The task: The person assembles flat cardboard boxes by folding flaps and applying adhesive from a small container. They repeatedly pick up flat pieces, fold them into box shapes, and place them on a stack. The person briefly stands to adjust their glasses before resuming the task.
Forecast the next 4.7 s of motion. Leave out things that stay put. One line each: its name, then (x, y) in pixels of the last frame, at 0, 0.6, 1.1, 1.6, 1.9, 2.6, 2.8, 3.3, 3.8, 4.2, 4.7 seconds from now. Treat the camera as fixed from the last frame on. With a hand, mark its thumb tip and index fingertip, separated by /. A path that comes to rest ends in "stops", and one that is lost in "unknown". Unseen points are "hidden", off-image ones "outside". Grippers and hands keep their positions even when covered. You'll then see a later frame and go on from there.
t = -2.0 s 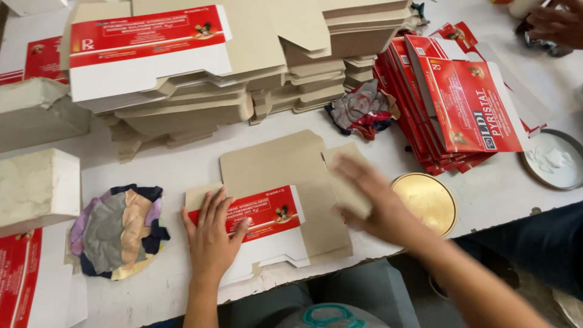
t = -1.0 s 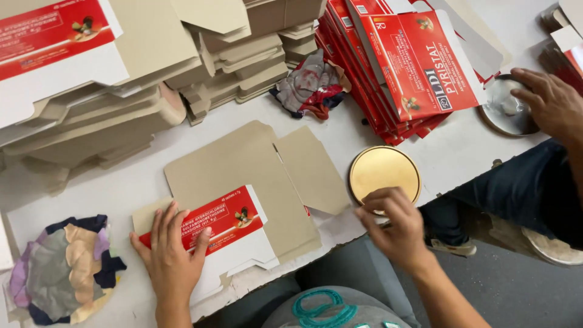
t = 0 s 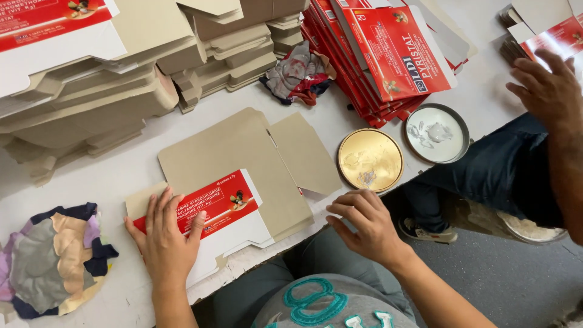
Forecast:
gold round tin lid: (370, 160) (370, 160) (385, 166) (511, 117) (463, 123) (428, 127) stops
round metal tin of white glue: (437, 133) (437, 133) (437, 133) (437, 133) (407, 158) (384, 159) stops
left hand: (203, 213)/(179, 197) (204, 209)/(180, 192) (212, 204)/(190, 189) (213, 209)/(191, 192) (211, 208)/(187, 192) (219, 199)/(197, 183) (221, 200)/(199, 184) (222, 197)/(199, 183) (221, 207)/(194, 191) (223, 203)/(203, 188) (235, 191)/(226, 178)
right hand: (330, 217)/(332, 206) (365, 201)/(378, 135) (374, 197)/(390, 137) (479, 137)/(531, 86) (434, 143)/(479, 98) (396, 192)/(411, 168) (397, 194)/(408, 171) (391, 192)/(402, 183) (300, 193)/(298, 175) (263, 178)/(256, 166) (255, 185)/(236, 177)

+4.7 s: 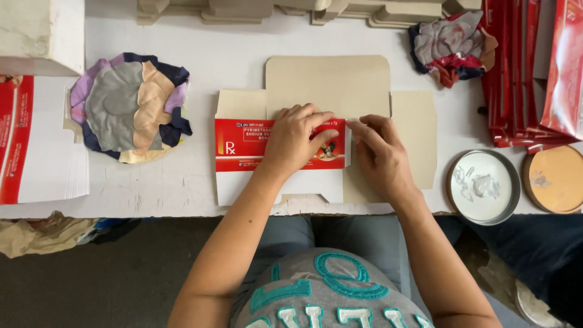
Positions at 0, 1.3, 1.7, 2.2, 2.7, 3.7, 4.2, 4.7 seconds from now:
round grey, peach and purple patchwork cloth: (129, 107) (129, 107) (129, 107) (129, 107) (129, 107) (126, 138) (289, 162) (232, 173)
flat red and white printed carton: (326, 132) (326, 132) (302, 137) (296, 136) (297, 135) (314, 148) stops
left hand: (335, 136)/(332, 118) (330, 133)/(326, 117) (324, 132)/(317, 124) (325, 139)/(314, 125) (323, 138)/(313, 122) (159, 121)/(147, 102) (328, 157)/(333, 135) (252, 175)/(267, 162)
right hand: (361, 142)/(351, 124) (396, 166)/(397, 147) (362, 152)/(374, 116) (321, 177)/(348, 111) (317, 184)/(345, 111) (351, 163)/(361, 127) (351, 161)/(358, 127) (335, 176)/(358, 128)

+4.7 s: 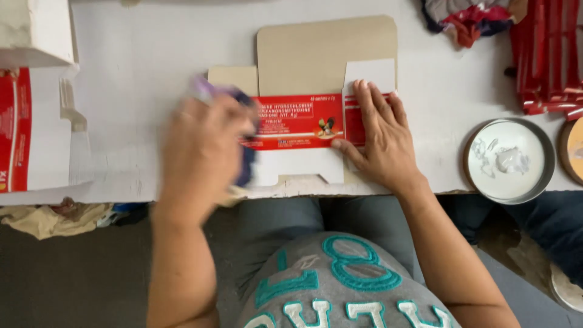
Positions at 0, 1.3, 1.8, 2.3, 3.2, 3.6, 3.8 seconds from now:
round grey, peach and purple patchwork cloth: (219, 137) (101, 67) stops
flat red and white printed carton: hidden hidden hidden hidden (300, 97) (305, 97) (316, 97)
left hand: (241, 138)/(257, 124) (362, 139)/(360, 89) (363, 142)/(361, 91) (362, 140)/(363, 88) (221, 94)/(220, 78) (246, 102)/(233, 90) (266, 96)/(261, 73)
right hand: (337, 141)/(364, 84) (372, 20)/outside unknown

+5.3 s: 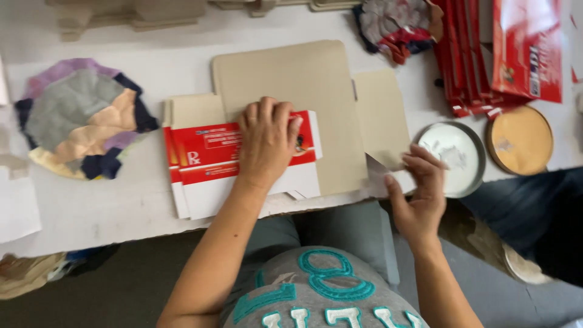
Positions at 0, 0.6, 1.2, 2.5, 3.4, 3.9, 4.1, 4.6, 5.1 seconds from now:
flat red and white printed carton: (290, 128) (290, 128) (290, 128) (290, 128) (276, 133) (271, 134) (271, 133) (273, 132) (277, 141)
left hand: (300, 119)/(289, 110) (304, 126)/(295, 116) (303, 121)/(294, 114) (298, 120)/(288, 116) (295, 123)/(292, 120) (304, 130)/(288, 118) (306, 132)/(287, 118) (309, 134)/(290, 119) (322, 143)/(304, 110)
right hand: (389, 176)/(403, 159) (331, 142)/(311, 118) (345, 180)/(320, 161) (319, 194)/(320, 164) (326, 148)/(334, 106) (303, 179)/(323, 101) (302, 179)/(321, 100) (304, 184)/(321, 102) (318, 155)/(327, 105)

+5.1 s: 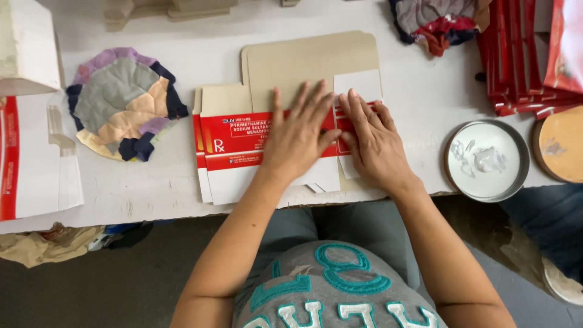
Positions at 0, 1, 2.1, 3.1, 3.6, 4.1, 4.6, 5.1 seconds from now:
flat red and white printed carton: hidden hidden (283, 116) (308, 121) stops
left hand: (341, 133)/(326, 97) (342, 171)/(331, 111) (214, 123)/(206, 106) (307, 113)/(298, 110) (326, 110)/(314, 105) (330, 111)/(318, 101) (324, 120)/(314, 111) (315, 114)/(307, 104)

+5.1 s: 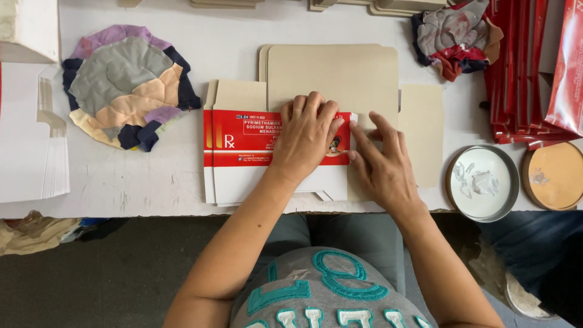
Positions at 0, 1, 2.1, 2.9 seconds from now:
flat red and white printed carton: (326, 125) (326, 125) (311, 119) (310, 122)
right hand: (352, 153)/(353, 124) (441, 158)/(471, 133) (354, 143)/(368, 103) (336, 169)/(368, 103)

